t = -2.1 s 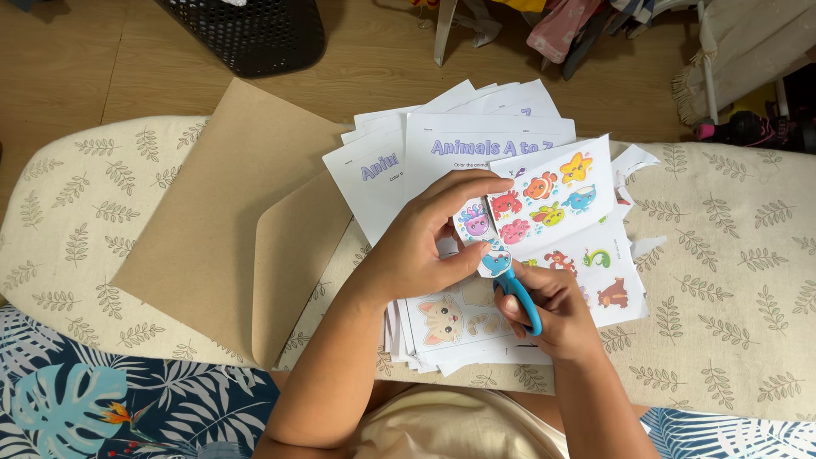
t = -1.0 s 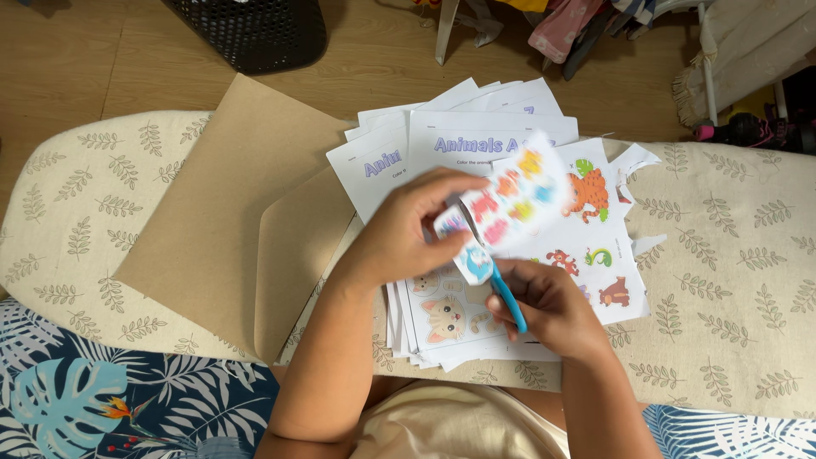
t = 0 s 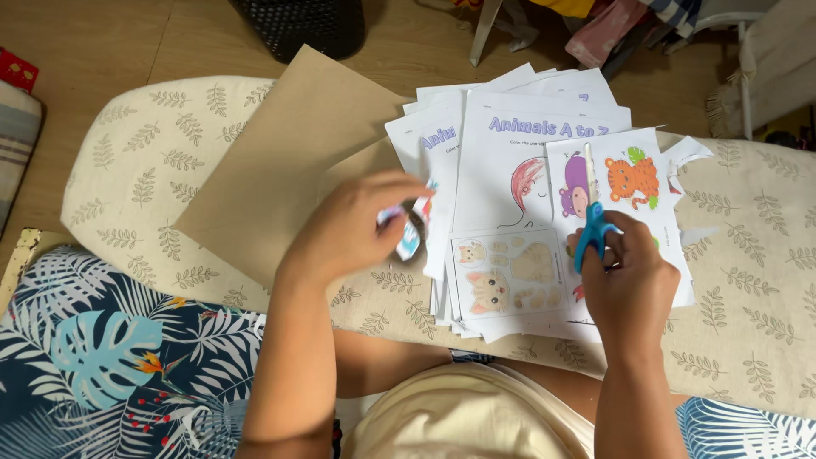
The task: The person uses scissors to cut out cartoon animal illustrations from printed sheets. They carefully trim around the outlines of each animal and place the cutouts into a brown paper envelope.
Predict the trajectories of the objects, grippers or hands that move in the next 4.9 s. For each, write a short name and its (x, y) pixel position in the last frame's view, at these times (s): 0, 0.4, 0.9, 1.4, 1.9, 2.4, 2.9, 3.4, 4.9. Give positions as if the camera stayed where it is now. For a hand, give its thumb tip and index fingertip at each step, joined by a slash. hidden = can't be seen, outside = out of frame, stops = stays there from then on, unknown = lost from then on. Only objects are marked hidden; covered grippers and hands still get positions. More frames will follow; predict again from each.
blue-handled scissors: (594, 217) (588, 216) (584, 209) (576, 203) (568, 244) (551, 258) (551, 259) (544, 254) (579, 173)
sea animal picture sheet: (431, 210) (515, 170) (477, 156) (516, 163) (553, 90) stops
purple octopus cutout: (388, 218) (443, 174) (422, 148) (456, 144) (501, 138) (543, 187) (545, 188) (535, 191) (573, 106)
blue dolphin cutout: (408, 241) (461, 225) (430, 180) (476, 161) (540, 137) (594, 183) (592, 179) (576, 184) hidden
left hand: (401, 217)/(428, 190) (452, 193)/(488, 164) (420, 152)/(449, 138) (470, 157)/(499, 147) (507, 150)/(504, 125) (549, 196)/(548, 172) (552, 198)/(551, 174) (543, 199)/(540, 178) (585, 112)/(547, 77)
right hand: (589, 243)/(605, 220) (588, 248)/(598, 220) (574, 236)/(590, 218) (574, 230)/(584, 207) (563, 281)/(541, 251) (542, 289)/(529, 260) (541, 290)/(529, 261) (531, 283)/(520, 263) (567, 204)/(558, 184)

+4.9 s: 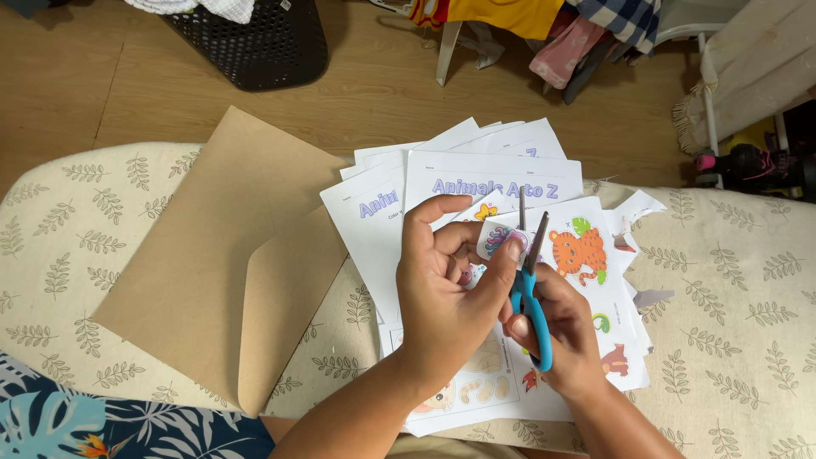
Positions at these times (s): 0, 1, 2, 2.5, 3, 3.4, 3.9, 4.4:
blue-handled scissors: (524, 282) (527, 302) (530, 315) (530, 321) (528, 323) (527, 322) (531, 321) (534, 318)
purple octopus cutout: (501, 242) (504, 265) (501, 276) (498, 282) (495, 285) (491, 284) (504, 278) (524, 288)
left hand: (513, 251)/(473, 205) (516, 271)/(476, 230) (516, 286)/(484, 236) (512, 295)/(486, 235) (510, 296)/(483, 240) (508, 290)/(483, 250) (509, 277)/(500, 262) (528, 288)/(520, 279)
right hand: (510, 322)/(503, 289) (517, 337)/(502, 307) (521, 358)/(508, 322) (523, 362)/(512, 331) (522, 366)/(511, 334) (519, 361)/(510, 333) (526, 356)/(507, 326) (524, 356)/(511, 324)

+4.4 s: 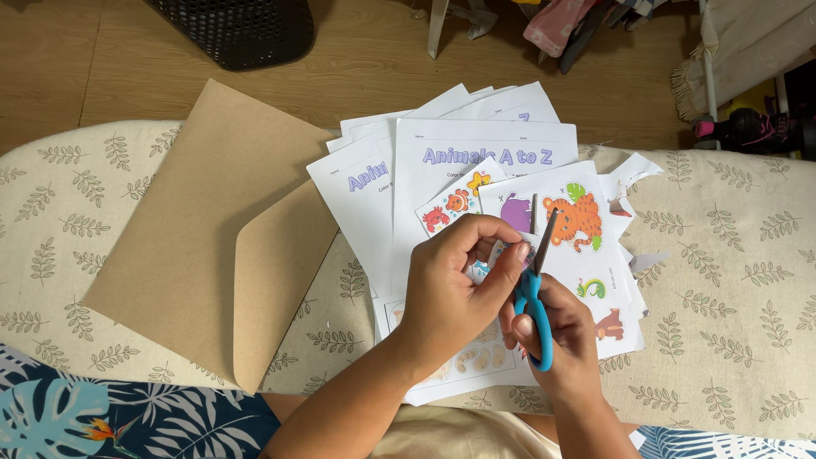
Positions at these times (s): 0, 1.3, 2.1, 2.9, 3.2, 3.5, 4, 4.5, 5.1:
purple octopus cutout: (518, 251) (510, 244) (515, 238) (515, 245) (514, 243) (514, 244) (511, 244) (504, 240) (507, 232)
left hand: (522, 251)/(513, 243) (509, 242)/(496, 213) (504, 237)/(485, 203) (517, 248)/(494, 265) (513, 245)/(494, 258) (512, 244)/(497, 251) (509, 241)/(492, 246) (503, 236)/(492, 240) (500, 229)/(494, 238)
right hand: (519, 321)/(506, 292) (517, 328)/(507, 294) (514, 327)/(505, 297) (514, 326)/(501, 290) (513, 326)/(505, 292) (516, 326)/(507, 295) (514, 328)/(506, 304) stops

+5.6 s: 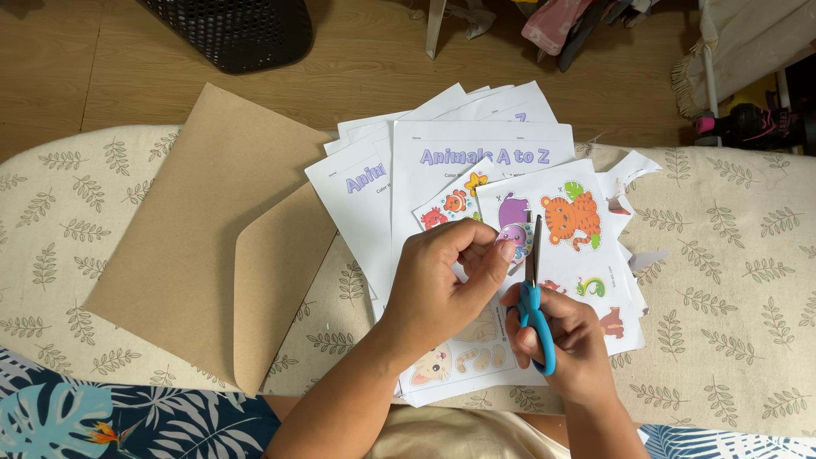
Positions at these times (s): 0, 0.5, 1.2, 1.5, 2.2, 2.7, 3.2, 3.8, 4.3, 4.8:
left hand: (511, 250)/(497, 259) (512, 250)/(498, 259) (502, 244)/(492, 249) (511, 247)/(499, 256) (495, 239)/(485, 245) (492, 236)/(484, 240) (499, 246)/(488, 247) stops
right hand: (520, 333)/(506, 302) (520, 328)/(508, 302) (523, 331)/(513, 308) (522, 330)/(507, 306) (525, 335)/(518, 306) (534, 339)/(521, 314) stops

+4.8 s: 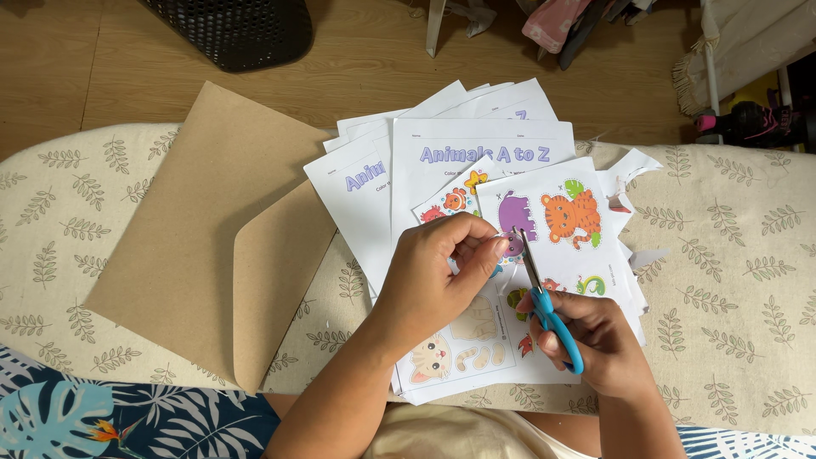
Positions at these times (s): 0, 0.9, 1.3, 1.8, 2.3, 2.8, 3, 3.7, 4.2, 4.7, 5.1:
blue-handled scissors: (541, 300) (541, 296) (532, 277) (484, 307) (417, 330) (384, 379) stops
purple octopus cutout: (509, 244) (510, 241) (492, 238) (370, 271) (325, 321) (311, 334) (299, 316) (275, 327) (262, 319) (253, 333) hidden
brown paper envelope: (212, 232) (212, 232) (212, 232) (212, 232) (212, 232) (212, 232) (212, 232) (228, 237) (225, 238) (230, 238) (208, 236)
left hand: (504, 246)/(494, 249) (506, 244)/(496, 250) (485, 238)/(480, 238) (362, 275)/(355, 272) (317, 321)/(307, 317) (302, 336)/(294, 331) (222, 323)/(213, 310) (262, 342)/(216, 305) (248, 342)/(211, 305) (242, 342)/(210, 304) (201, 334)/(191, 306)
right hand: (538, 338)/(523, 312) (535, 332)/(523, 307) (522, 308)/(517, 287) (502, 327)/(499, 297) (471, 339)/(463, 338) (326, 336)/(330, 311) (312, 320)/(317, 298) (279, 316)/(287, 316) (268, 313)/(274, 309) (253, 326)/(260, 324) (214, 368)/(188, 353)

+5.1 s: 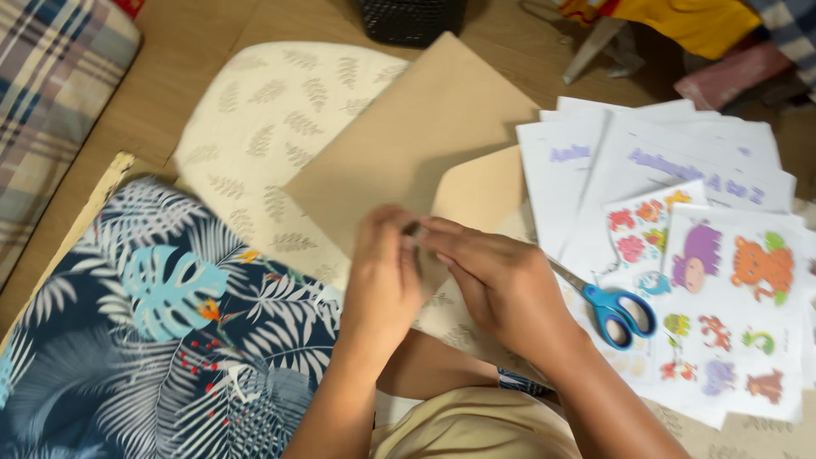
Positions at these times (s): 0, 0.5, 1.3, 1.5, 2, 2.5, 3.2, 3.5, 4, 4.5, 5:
blue-handled scissors: (600, 301) (618, 322) (806, 318) outside (794, 223) (742, 243) (726, 248) (725, 248) (720, 250) (713, 252) (708, 255)
blue dolphin cutout: (653, 283) (643, 273) (672, 245) (724, 218) (701, 226) (684, 194) (694, 202) (698, 204) (695, 205) (685, 199) (680, 196)
left hand: (410, 238)/(411, 208) (631, 274)/(651, 263) (719, 237)/(708, 225) (771, 201)/(786, 198) (757, 211)/(782, 185) (753, 182)/(768, 162) (760, 194)/(769, 171) (763, 197)/(771, 175) (765, 190)/(778, 171) (753, 184)/(768, 162) (745, 176)/(757, 155)
right hand: (450, 264)/(433, 241) (618, 312)/(615, 293) (806, 357)/(799, 307) (813, 299)/outside (748, 254)/(771, 218) (719, 280)/(718, 244) (709, 285)/(701, 248) (706, 284)/(700, 248) (700, 286)/(698, 254) (697, 295)/(696, 255) (696, 298)/(697, 259)

